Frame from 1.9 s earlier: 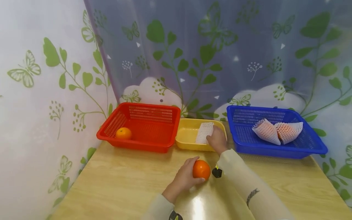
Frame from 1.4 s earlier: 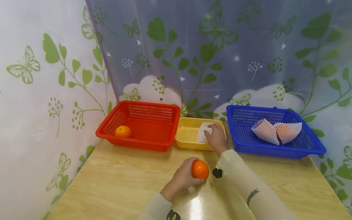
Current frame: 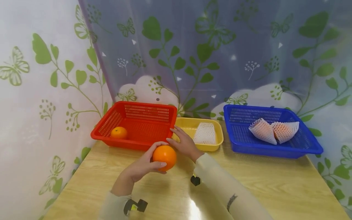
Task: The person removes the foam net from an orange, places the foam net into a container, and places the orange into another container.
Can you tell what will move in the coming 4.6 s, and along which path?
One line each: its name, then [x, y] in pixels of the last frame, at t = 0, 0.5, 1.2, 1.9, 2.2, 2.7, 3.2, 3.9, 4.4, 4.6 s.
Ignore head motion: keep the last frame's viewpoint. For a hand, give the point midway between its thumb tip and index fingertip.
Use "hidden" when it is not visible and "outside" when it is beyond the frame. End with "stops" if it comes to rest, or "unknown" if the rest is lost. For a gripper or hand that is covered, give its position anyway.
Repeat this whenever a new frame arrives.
orange: [164, 158] [151, 142] [133, 125] [133, 132] [134, 135] [134, 136] stops
left hand: [168, 151] [154, 131] [139, 121] [139, 129] [141, 132] [142, 134] [142, 132] [141, 120] [170, 119] [184, 122]

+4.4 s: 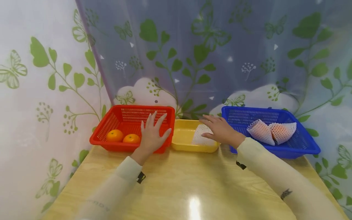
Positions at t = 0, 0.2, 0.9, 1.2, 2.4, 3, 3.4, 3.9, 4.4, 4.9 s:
orange: [261, 131] [261, 131] [261, 131] [261, 131] [257, 130] [257, 133] [258, 134] [254, 131] [249, 128] [244, 132]
white foam net: [261, 131] [261, 131] [261, 131] [261, 131] [255, 130] [254, 135] [255, 136] [252, 134] [247, 130] [242, 132]
left hand: [168, 121] [182, 124] [208, 129] [215, 131] [230, 149] [229, 149] unknown
right hand: [199, 126] [209, 122] [236, 110] [246, 111] [253, 127] [255, 132] [256, 132] [251, 128] [246, 124] [242, 129]

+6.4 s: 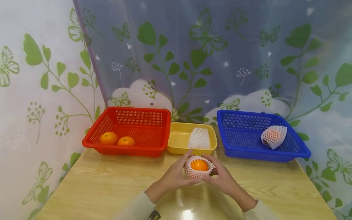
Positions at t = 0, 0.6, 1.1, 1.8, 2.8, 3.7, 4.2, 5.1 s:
orange: [199, 167] [194, 175] [193, 177] [191, 179] [191, 179] [191, 178] [191, 179] [191, 183]
white foam net: [198, 169] [193, 179] stops
left hand: [195, 161] [191, 169] [191, 173] [190, 169] [190, 167] [190, 165] [191, 167] [188, 169]
right hand: [199, 163] [194, 170] [194, 171] [193, 168] stops

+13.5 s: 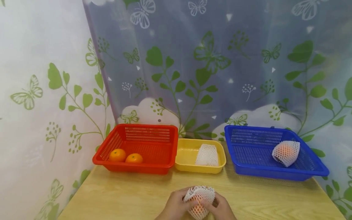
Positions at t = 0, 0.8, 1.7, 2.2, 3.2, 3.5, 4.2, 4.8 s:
white foam net: [199, 201] [200, 201] [201, 201] [200, 200] [202, 200] [203, 198] [202, 199] [202, 194]

